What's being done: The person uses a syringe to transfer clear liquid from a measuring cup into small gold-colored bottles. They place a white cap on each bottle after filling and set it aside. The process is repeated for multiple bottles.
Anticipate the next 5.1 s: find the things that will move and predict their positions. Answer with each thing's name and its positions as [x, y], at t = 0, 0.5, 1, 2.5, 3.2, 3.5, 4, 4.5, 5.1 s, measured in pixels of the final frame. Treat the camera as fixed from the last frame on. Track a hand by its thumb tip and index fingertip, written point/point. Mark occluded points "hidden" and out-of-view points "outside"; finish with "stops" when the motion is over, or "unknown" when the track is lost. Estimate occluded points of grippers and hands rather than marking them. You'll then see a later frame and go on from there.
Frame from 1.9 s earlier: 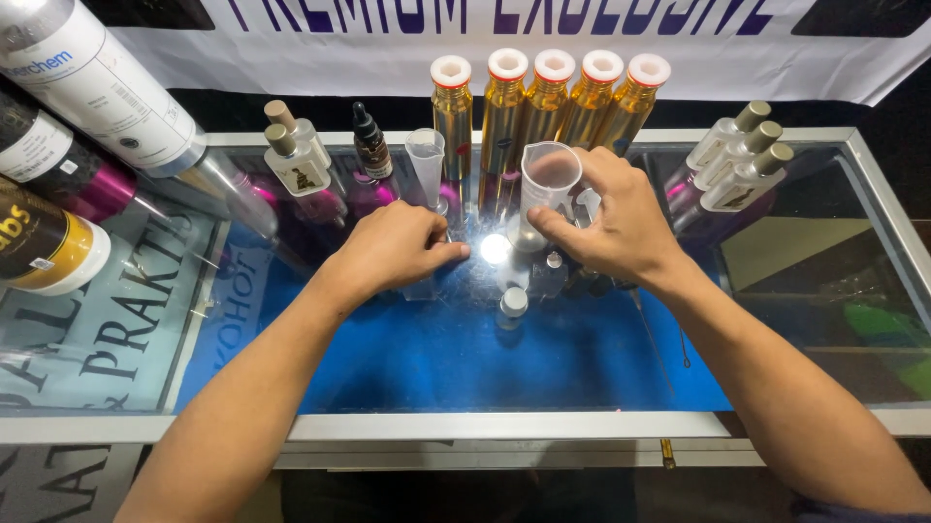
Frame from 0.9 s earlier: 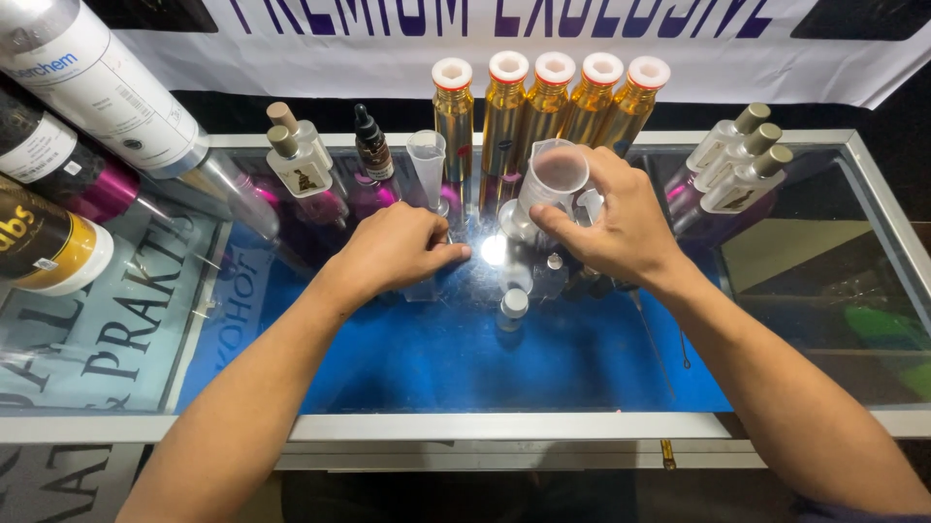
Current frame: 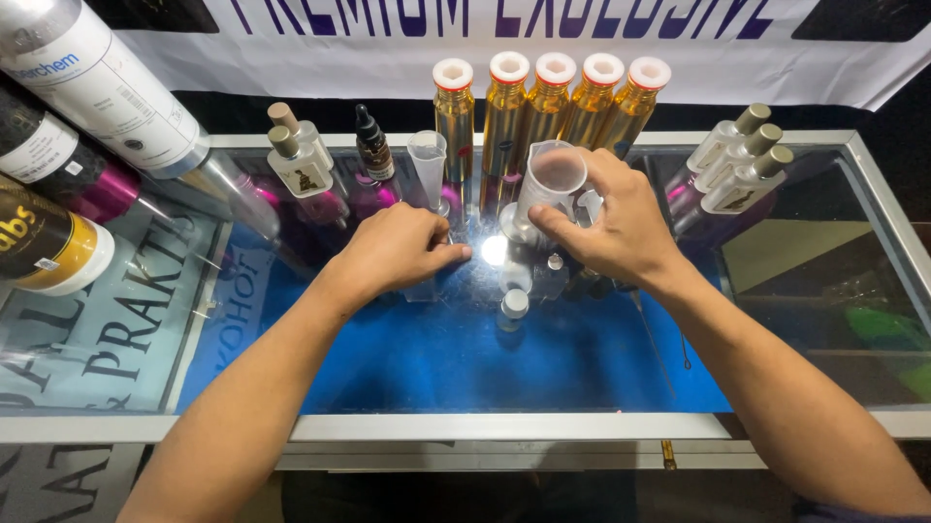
large clear measuring cup: [547, 189] [545, 193] [534, 193] [480, 162] stops
left hand: [465, 251]/[433, 264] [467, 251]/[434, 262] [508, 282]/[514, 256] [480, 251]/[485, 218] [480, 250]/[481, 229] [481, 247]/[482, 227] [481, 247]/[482, 225] [494, 257]/[475, 258] [494, 258]/[474, 259]
right hand: [533, 211]/[534, 173] [532, 212]/[532, 174] [520, 216]/[523, 174] [602, 210]/[598, 189] [594, 208]/[597, 194] [581, 206]/[595, 190] [584, 176]/[610, 191] [613, 143]/[651, 155] [603, 142]/[636, 118]

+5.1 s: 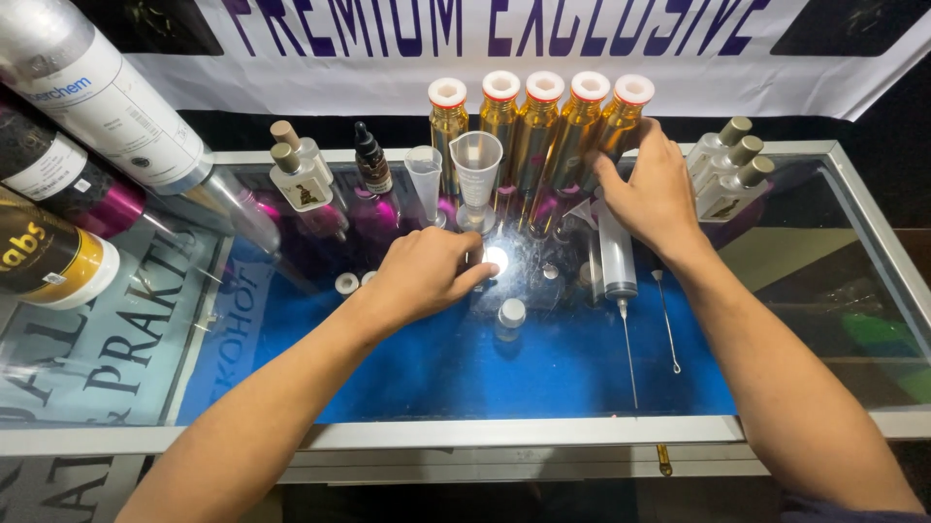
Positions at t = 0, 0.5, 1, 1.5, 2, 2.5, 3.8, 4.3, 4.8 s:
gold bottle: [617, 128] [634, 120] [582, 151] [545, 189] [552, 185] [623, 128] [617, 126] stops
gold bottle: [577, 128] [577, 128] [577, 128] [577, 128] [577, 128] [577, 128] [577, 128] [573, 144] [564, 175]
white cap with red ring: [589, 84] [589, 84] [589, 84] [589, 84] [589, 84] [589, 84] [589, 84] [593, 99] [592, 132]
left hand: [490, 266]/[471, 268] [485, 259]/[472, 258] [484, 256]/[481, 230] stops
right hand: [593, 154]/[624, 131] [606, 145]/[649, 124] [554, 174]/[601, 149] [525, 212]/[561, 180] [528, 205]/[567, 176] [597, 149]/[629, 131] [598, 148]/[644, 98] [581, 150]/[598, 106] [561, 156]/[607, 110]

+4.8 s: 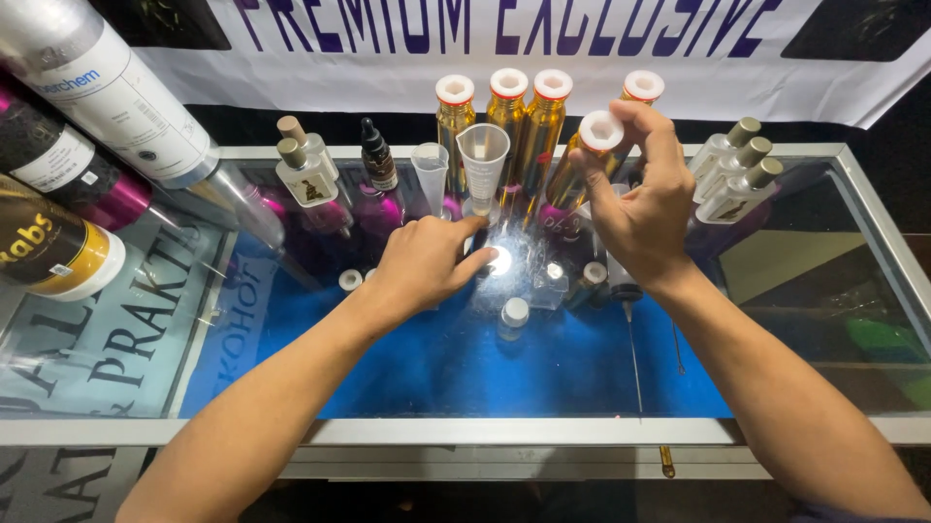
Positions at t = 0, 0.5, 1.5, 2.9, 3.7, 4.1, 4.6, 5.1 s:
gold bottle: [577, 170] [520, 233] [523, 228] [522, 231] [524, 224] [521, 236] stops
white cap with red ring: [601, 131] [532, 201] [533, 204] [536, 203] [537, 194] [549, 185] hidden hidden
large plastic syringe with needle: [623, 278] hidden hidden hidden hidden hidden hidden [617, 245]
left hand: [490, 251]/[485, 224] [534, 266]/[539, 208] [530, 260]/[543, 217] [530, 262]/[543, 221] [532, 263]/[543, 224] [528, 262]/[541, 216] stops
right hand: [570, 155]/[616, 108] [511, 231]/[543, 167] [529, 226]/[523, 172] [551, 212]/[531, 175] [544, 214]/[538, 165] [551, 207]/[546, 168] [556, 219]/[544, 195] [609, 209]/[630, 195]

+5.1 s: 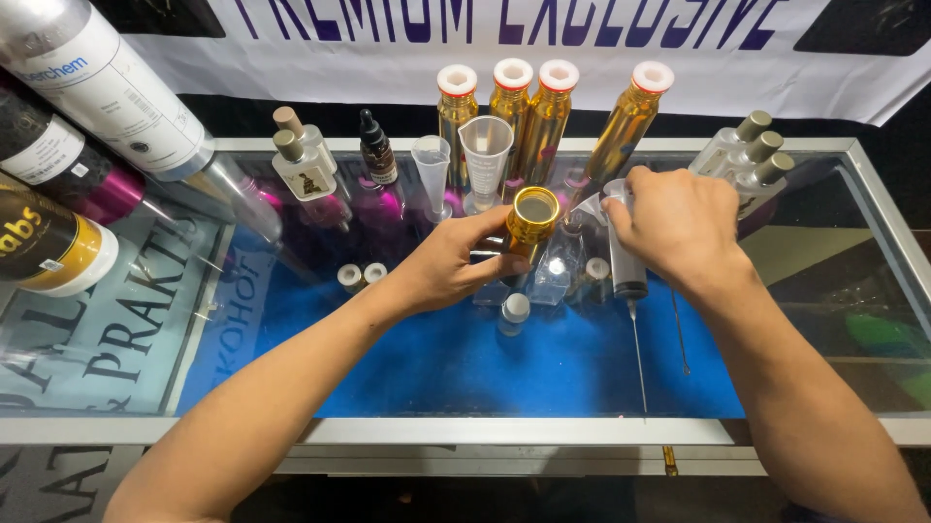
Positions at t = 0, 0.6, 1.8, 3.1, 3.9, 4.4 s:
gold bottle: [527, 237] [526, 236] [510, 255] [541, 272] [527, 281] [523, 280]
large plastic syringe with needle: [624, 243] [616, 222] [708, 130] [651, 167] stops
left hand: [533, 260]/[546, 211] [534, 258]/[547, 209] [513, 250]/[531, 255] [547, 300]/[545, 289] [480, 217]/[552, 288] [478, 214]/[556, 282]
right hand: [614, 204]/[636, 190] [594, 199]/[623, 177] [775, 112]/[726, 96] [728, 97]/[676, 108] [735, 93]/[664, 82] [730, 93]/[683, 89]

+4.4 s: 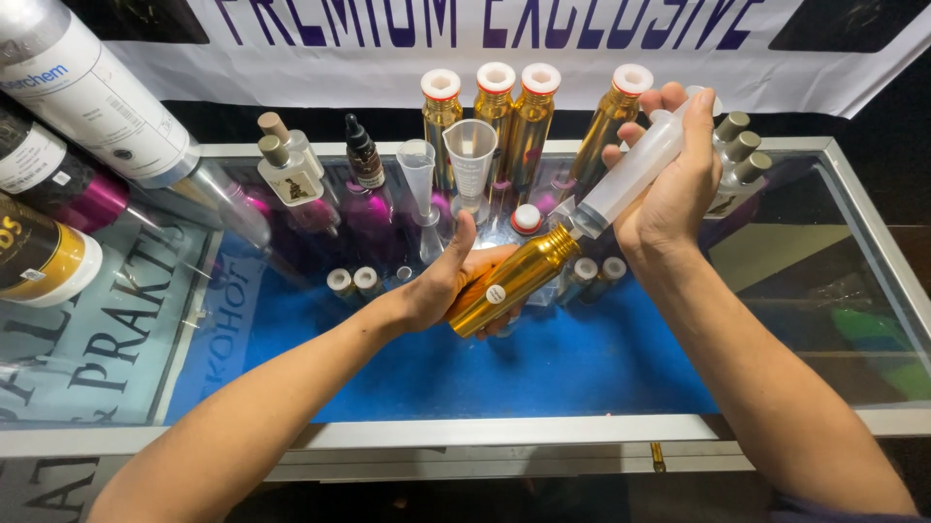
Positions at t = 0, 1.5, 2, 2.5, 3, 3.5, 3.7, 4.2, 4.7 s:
gold bottle: [511, 283] [513, 284] [512, 284] [513, 261] [529, 254] stops
large plastic syringe with needle: [637, 167] [642, 164] [659, 149] [683, 137] [677, 139] [673, 142] [673, 143] [673, 142] [670, 136]
left hand: [464, 218]/[544, 284] [472, 228]/[543, 284] [513, 259]/[530, 286] [502, 251]/[541, 241] [514, 270]/[542, 221] [511, 262]/[543, 220] [505, 247]/[539, 218] [456, 205]/[443, 199] [438, 176]/[392, 154]
right hand: [708, 97]/[664, 93] [703, 130]/[665, 89] [721, 95]/[691, 81] [751, 97]/[702, 106] [744, 102]/[695, 106] [739, 103]/[690, 110] [737, 104]/[687, 112] [737, 106]/[688, 112] [739, 104]/[695, 115]

